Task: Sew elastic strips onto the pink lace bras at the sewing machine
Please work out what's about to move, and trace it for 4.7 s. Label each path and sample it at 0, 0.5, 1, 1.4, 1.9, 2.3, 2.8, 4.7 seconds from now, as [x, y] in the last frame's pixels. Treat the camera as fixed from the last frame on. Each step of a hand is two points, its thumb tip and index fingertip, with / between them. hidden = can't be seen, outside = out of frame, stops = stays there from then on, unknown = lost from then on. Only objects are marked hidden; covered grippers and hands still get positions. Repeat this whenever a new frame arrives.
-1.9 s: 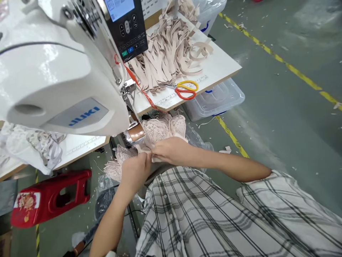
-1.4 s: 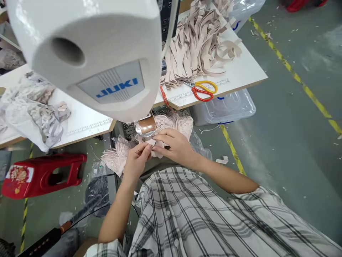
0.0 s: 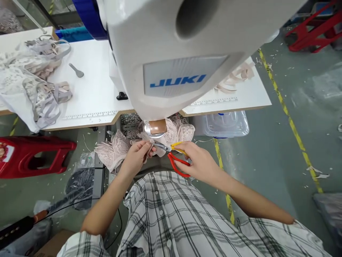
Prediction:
red and yellow scissors: [175, 155] [179, 157] [168, 154] [179, 154] [216, 95] stops
pink lace bra: [156, 145] [151, 150] [146, 148] [146, 147] [156, 151] [168, 144] [156, 142] [157, 132]
left hand: [153, 142]/[154, 149] [146, 144]/[146, 153] [144, 145]/[146, 151] [142, 144]/[142, 153] [157, 150]/[159, 157] [157, 157]/[156, 144] [172, 184]/[156, 143] [158, 141]/[156, 123]
right hand: [177, 159]/[174, 150] [179, 166]/[176, 153] [167, 160]/[162, 149] [177, 158]/[173, 150] [168, 149]/[164, 142] [179, 130]/[181, 135] [169, 133]/[168, 134] unknown

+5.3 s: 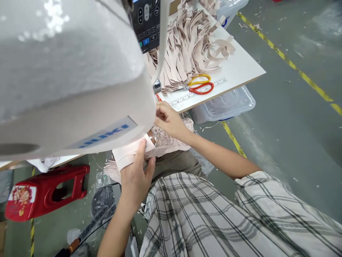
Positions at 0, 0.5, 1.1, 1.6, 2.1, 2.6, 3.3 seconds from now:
pink lace bra: [149, 146] [151, 144] [155, 143] [161, 149] [177, 160] [179, 186] [193, 238]
left hand: [152, 158]/[144, 140] [150, 157]/[140, 141] [149, 155]/[135, 139] [180, 180]/[159, 158] [175, 187]/[181, 167] [174, 211]/[184, 224] outside
right hand: [150, 117]/[150, 115] [155, 118]/[155, 117] [160, 124]/[158, 122] [165, 153]/[166, 158] [180, 181]/[187, 183] [193, 210]/[192, 203] outside/[205, 256]

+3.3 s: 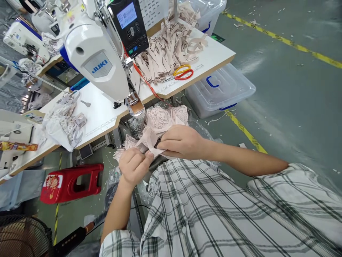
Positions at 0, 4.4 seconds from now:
stack of pink lace bras: [172, 116] [93, 118]
left hand: [148, 154]/[154, 157] [91, 139]/[85, 136]
right hand: [160, 151]/[161, 149] [91, 113]/[93, 102]

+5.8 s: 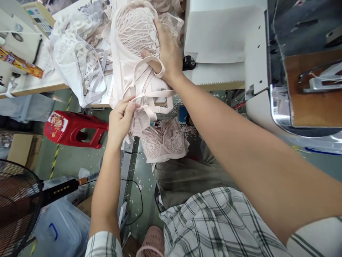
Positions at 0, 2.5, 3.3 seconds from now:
stack of pink lace bras: [140, 54] [133, 92] [133, 92]
pink lace bra: [164, 141] [176, 159] [150, 162]
left hand: [135, 104]/[140, 107] [151, 165]/[141, 156] [151, 175]/[153, 172]
right hand: [141, 53]/[156, 21] [183, 172]/[179, 160] [165, 181]/[157, 164]

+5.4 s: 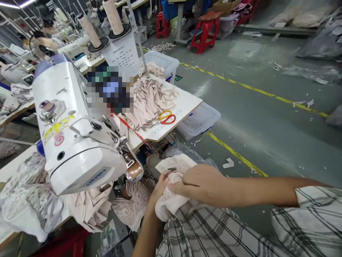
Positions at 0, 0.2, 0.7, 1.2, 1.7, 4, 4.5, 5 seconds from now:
pink lace bra: [174, 182] [178, 176] [179, 184] [171, 193] [167, 200] [141, 189] [141, 188] [143, 184]
pink elastic strip: hidden hidden hidden [144, 112] [163, 169] hidden hidden hidden
right hand: [181, 186]/[168, 187] [188, 181]/[176, 183] [153, 133]/[156, 132] [141, 113]/[146, 115] [159, 170]/[161, 166] unknown

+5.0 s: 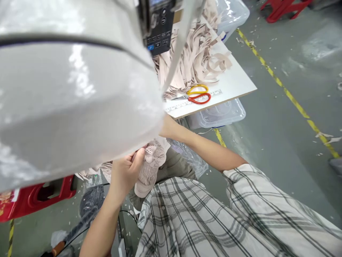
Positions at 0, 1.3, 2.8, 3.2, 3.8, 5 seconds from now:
pink lace bra: [151, 163] [149, 156] [152, 150] [156, 148] [151, 151] [141, 161]
left hand: [142, 150]/[146, 145] [131, 153]/[131, 148] [155, 157]/[151, 142] [156, 157]/[152, 142] [138, 157]/[132, 145] [130, 153]/[130, 158]

